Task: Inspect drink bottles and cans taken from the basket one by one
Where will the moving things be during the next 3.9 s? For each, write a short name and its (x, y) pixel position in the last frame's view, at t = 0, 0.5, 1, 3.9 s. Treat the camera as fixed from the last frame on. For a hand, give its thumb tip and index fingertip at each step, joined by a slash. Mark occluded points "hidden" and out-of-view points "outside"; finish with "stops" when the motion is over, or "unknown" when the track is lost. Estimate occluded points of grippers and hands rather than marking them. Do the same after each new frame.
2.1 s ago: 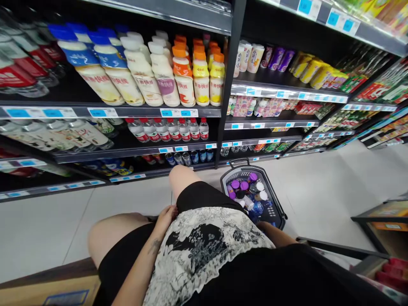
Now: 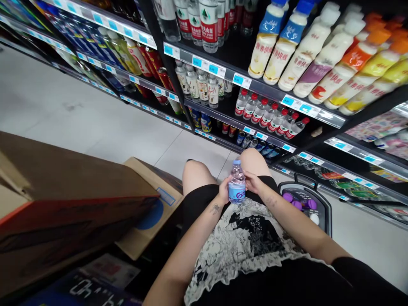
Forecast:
left hand: (232, 175)/(244, 178) (234, 174)/(249, 189) (245, 179)/(246, 178) (233, 173)/(243, 175)
right hand: (241, 171)/(241, 177) (245, 184)/(241, 185) (241, 173)/(241, 170) (241, 175)/(237, 176)

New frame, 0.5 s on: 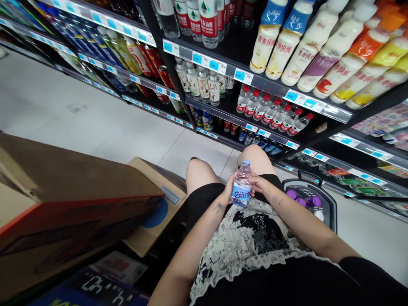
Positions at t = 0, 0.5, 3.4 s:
small Ganten water bottle: (242, 184) (247, 178) (243, 176)
left hand: (237, 172)/(252, 187) (248, 177)/(249, 175) (236, 171)/(247, 172)
right hand: (248, 182)/(244, 183) (244, 170)/(244, 168) (244, 173)/(240, 174)

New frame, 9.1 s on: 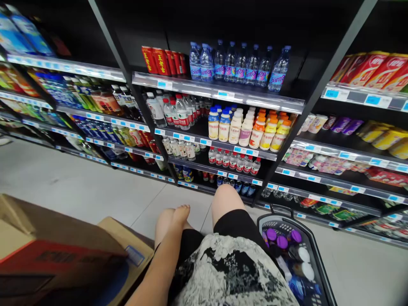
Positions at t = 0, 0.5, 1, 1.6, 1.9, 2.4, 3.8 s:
small Ganten water bottle: hidden hidden (279, 241) (224, 226) (216, 216) (219, 215) (218, 218)
left hand: (187, 212)/(188, 211) (183, 209)/(183, 212) (201, 216)/(203, 222) (209, 220)/(223, 227) (210, 219)/(222, 219) (211, 222)/(219, 215) (208, 216)/(220, 229)

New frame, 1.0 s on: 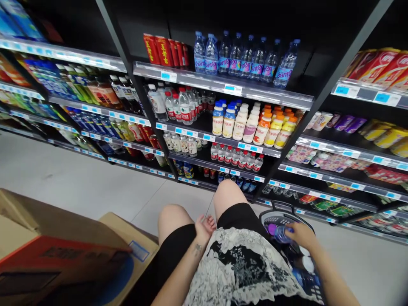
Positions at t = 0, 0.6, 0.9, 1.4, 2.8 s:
small Ganten water bottle: (283, 234) (232, 219) (221, 210) stops
left hand: (206, 209)/(208, 216) (215, 214)/(228, 220) (216, 213)/(227, 213) (217, 215)/(224, 209) (214, 210)/(225, 222)
right hand: (287, 230)/(285, 228) (236, 204)/(235, 203) (223, 201)/(222, 200) (221, 217)/(224, 200) (228, 215)/(224, 196)

